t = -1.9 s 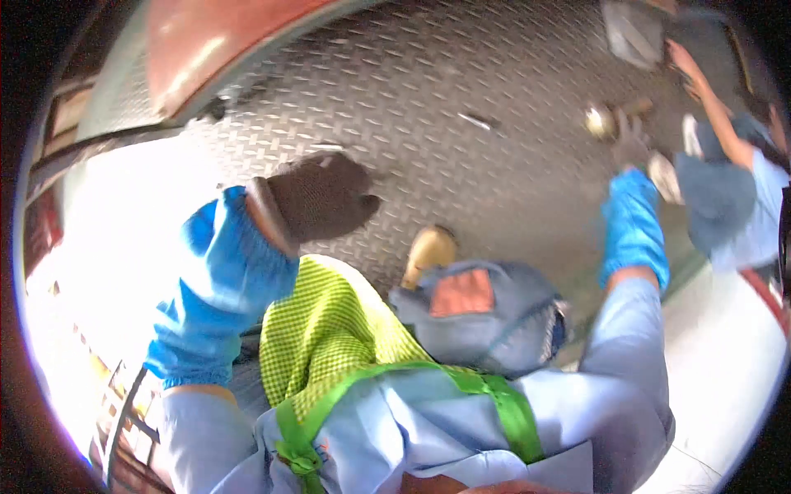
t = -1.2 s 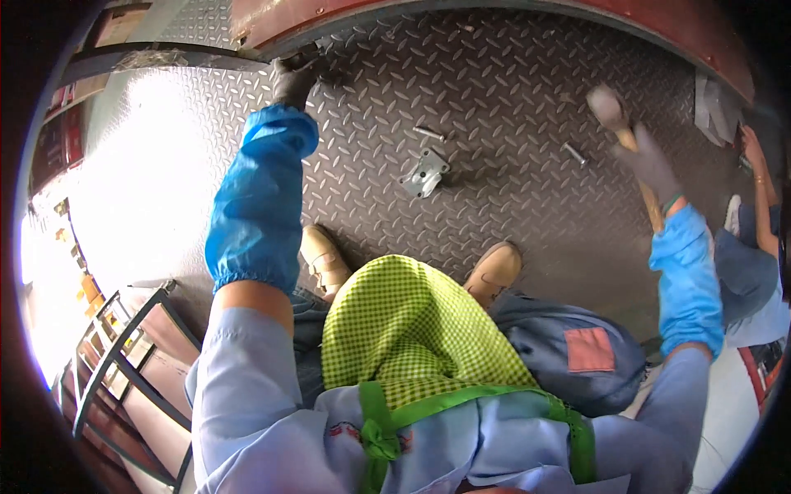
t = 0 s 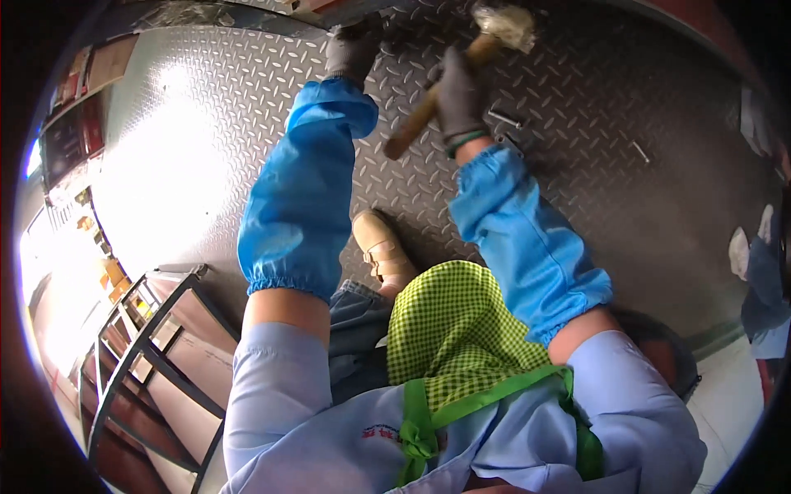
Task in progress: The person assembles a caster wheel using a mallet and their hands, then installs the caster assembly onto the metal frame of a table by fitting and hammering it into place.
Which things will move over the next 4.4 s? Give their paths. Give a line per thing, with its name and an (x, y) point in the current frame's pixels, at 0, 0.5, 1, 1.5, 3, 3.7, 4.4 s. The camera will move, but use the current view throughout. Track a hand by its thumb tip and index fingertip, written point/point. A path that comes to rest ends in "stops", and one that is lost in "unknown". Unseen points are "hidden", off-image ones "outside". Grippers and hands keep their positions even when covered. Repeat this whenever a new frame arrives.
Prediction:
wooden-handled mallet: (460, 74) (431, 80) (395, 94) (406, 92) (519, 118) stops
black caster wheel assembly: (368, 26) (358, 27) (340, 29) (348, 30) hidden outside outside
left hand: (372, 29)/(370, 22) (359, 35)/(353, 29) (372, 33)/(366, 26) (374, 24)/(366, 25) outside (375, 14)/(360, 1) (391, 9)/(366, 8)
right hand: (432, 59)/(428, 71) (404, 65)/(404, 76) (423, 61)/(424, 74) (399, 68)/(406, 72) (422, 22)/outside (387, 20)/outside (397, 10)/outside

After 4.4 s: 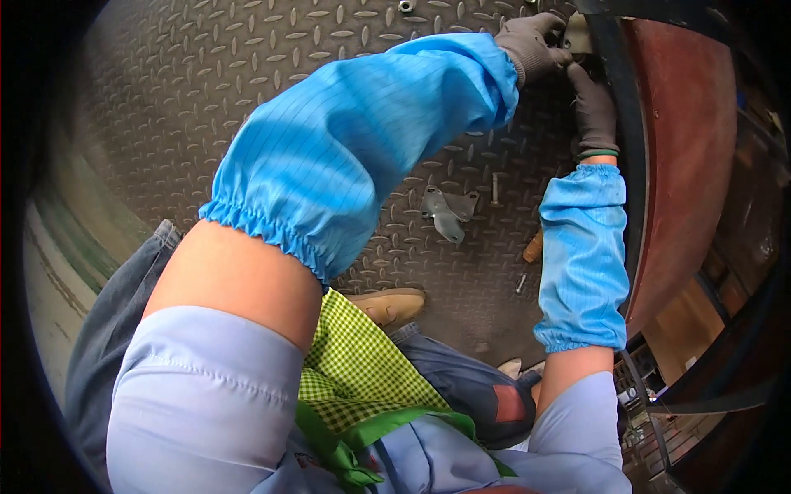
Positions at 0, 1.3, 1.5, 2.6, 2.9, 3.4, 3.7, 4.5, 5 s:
wooden-handled mallet: (536, 243) (536, 243) (536, 243) (589, 222) (582, 197) (581, 193) (561, 153) (542, 235) (465, 275)
black caster wheel assembly: (573, 40) (570, 34) (554, 35) outside outside (494, 1) outside (507, 29) (507, 29)
left hand: (570, 57)/(560, 25) (564, 43)/(559, 28) (549, 46)/(547, 13) (526, 23)/outside (524, 19)/(526, 1) (517, 18)/outside (529, 23)/(525, 11) outside (520, 8)/(516, 3)
right hand: (571, 64)/(574, 61) (561, 57)/(563, 64) (549, 65)/(558, 48) (538, 207)/(543, 213) (515, 167)/(497, 163) (521, 144)/(500, 147) (501, 131)/(478, 134) (493, 247)/(491, 250) (530, 170)/(537, 165)

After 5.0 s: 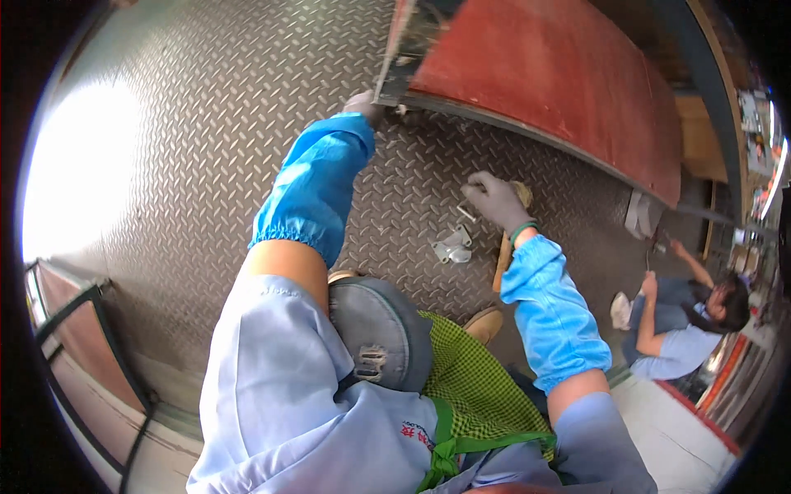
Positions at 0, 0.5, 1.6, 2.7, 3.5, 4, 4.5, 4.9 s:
black caster wheel assembly: (399, 111) (448, 111) (433, 108) (437, 106) (438, 102) (441, 102) (452, 103) (446, 107)
left hand: (390, 104)/(387, 101) (410, 109)/(405, 106) (408, 110)/(404, 103) (409, 105)/(405, 100) (411, 105)/(408, 103) (412, 102)/(408, 100) (418, 91)/(414, 94) (411, 100)/(406, 101)
right hand: (471, 190)/(477, 181) (439, 115)/(442, 107) (418, 113)/(425, 105) (412, 111)/(424, 102) (413, 111)/(426, 103) (415, 115)/(426, 106) (450, 120)/(448, 113) (448, 130)/(448, 119)

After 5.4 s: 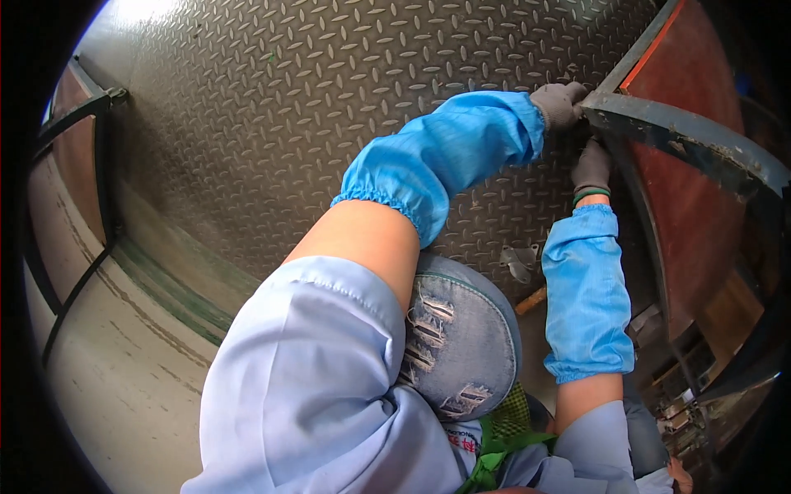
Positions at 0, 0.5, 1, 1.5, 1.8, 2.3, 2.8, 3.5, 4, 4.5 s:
black caster wheel assembly: (585, 123) (577, 114) (577, 102) (580, 124) (583, 124) (582, 118) stops
left hand: (579, 105)/(568, 99) (507, 54)/(492, 48) (480, 136)/(486, 119) (548, 103)/(544, 92) (570, 115)/(568, 105) (574, 112)/(568, 102) (572, 112)/(572, 105) (572, 105)/(574, 97) (575, 103)/(561, 96) (574, 113)/(572, 99)
right hand: (584, 149)/(586, 139) (581, 135)/(577, 129) (567, 96)/(566, 104) (569, 133)/(578, 126) (574, 136)/(581, 125) (577, 127)/(576, 123) (577, 130)/(582, 126) (576, 129)/(583, 128) (576, 129)/(587, 126) (576, 127)/(593, 130)

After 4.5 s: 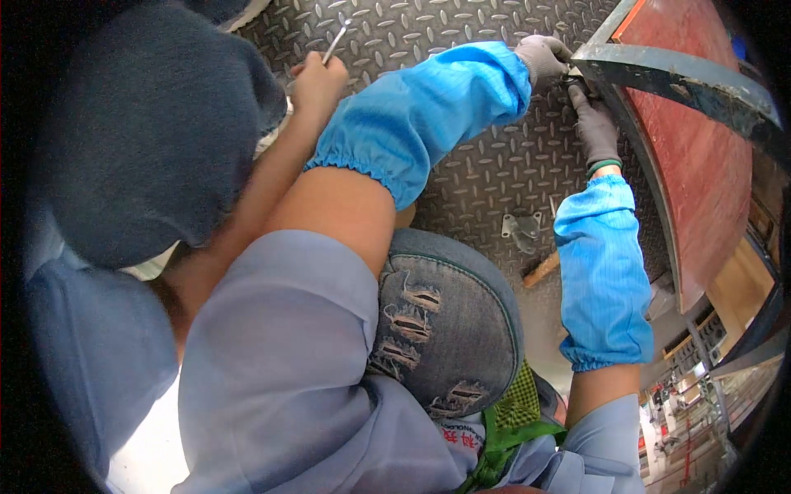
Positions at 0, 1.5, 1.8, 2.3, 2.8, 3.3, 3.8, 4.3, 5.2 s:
right hand: (572, 88)/(591, 92) (570, 91)/(588, 95) (567, 94)/(583, 96) (567, 90)/(577, 103) unknown

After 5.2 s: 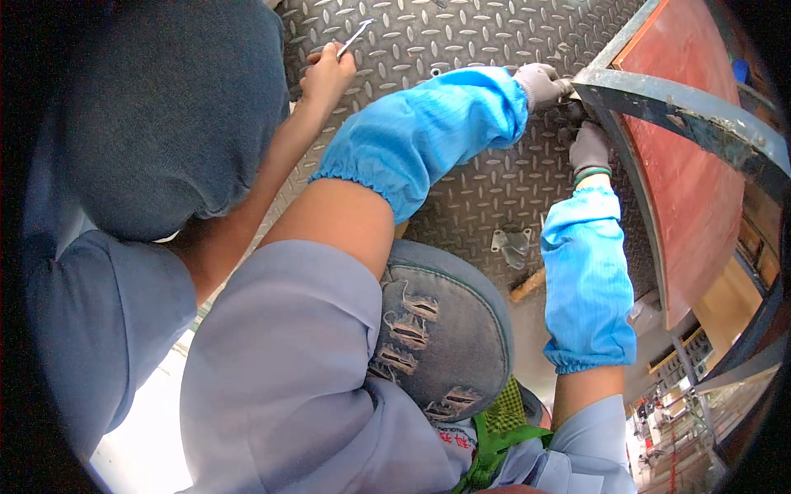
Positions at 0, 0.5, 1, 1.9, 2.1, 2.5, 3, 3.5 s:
black caster wheel assembly: (572, 104) (572, 106) (570, 103) (597, 132) (597, 132) (597, 132) (597, 132) hidden
silver bolt: (543, 220) (543, 220) (543, 220) (543, 220) (543, 220) (543, 220) (551, 286) (509, 250)
silver bolt: hidden hidden hidden (568, 280) (568, 280) (568, 280) (542, 280) (495, 239)
small metal nut: (435, 72) (435, 72) (435, 72) (435, 72) (435, 72) (435, 72) (329, 65) hidden
left hand: (569, 89)/(554, 82) (568, 87)/(561, 78) (569, 98)/(567, 86) (512, 129)/(507, 112) (504, 147)/(499, 129) (497, 130)/(497, 112) (337, 58)/(335, 54) (456, 151)/(456, 152)
right hand: (576, 140)/(581, 128) (575, 142)/(582, 129) (579, 137)/(582, 123) (595, 284)/(596, 273) (573, 347)/(577, 336) (539, 221)/(547, 210) (544, 277)/(555, 278) (510, 242)/(514, 230)

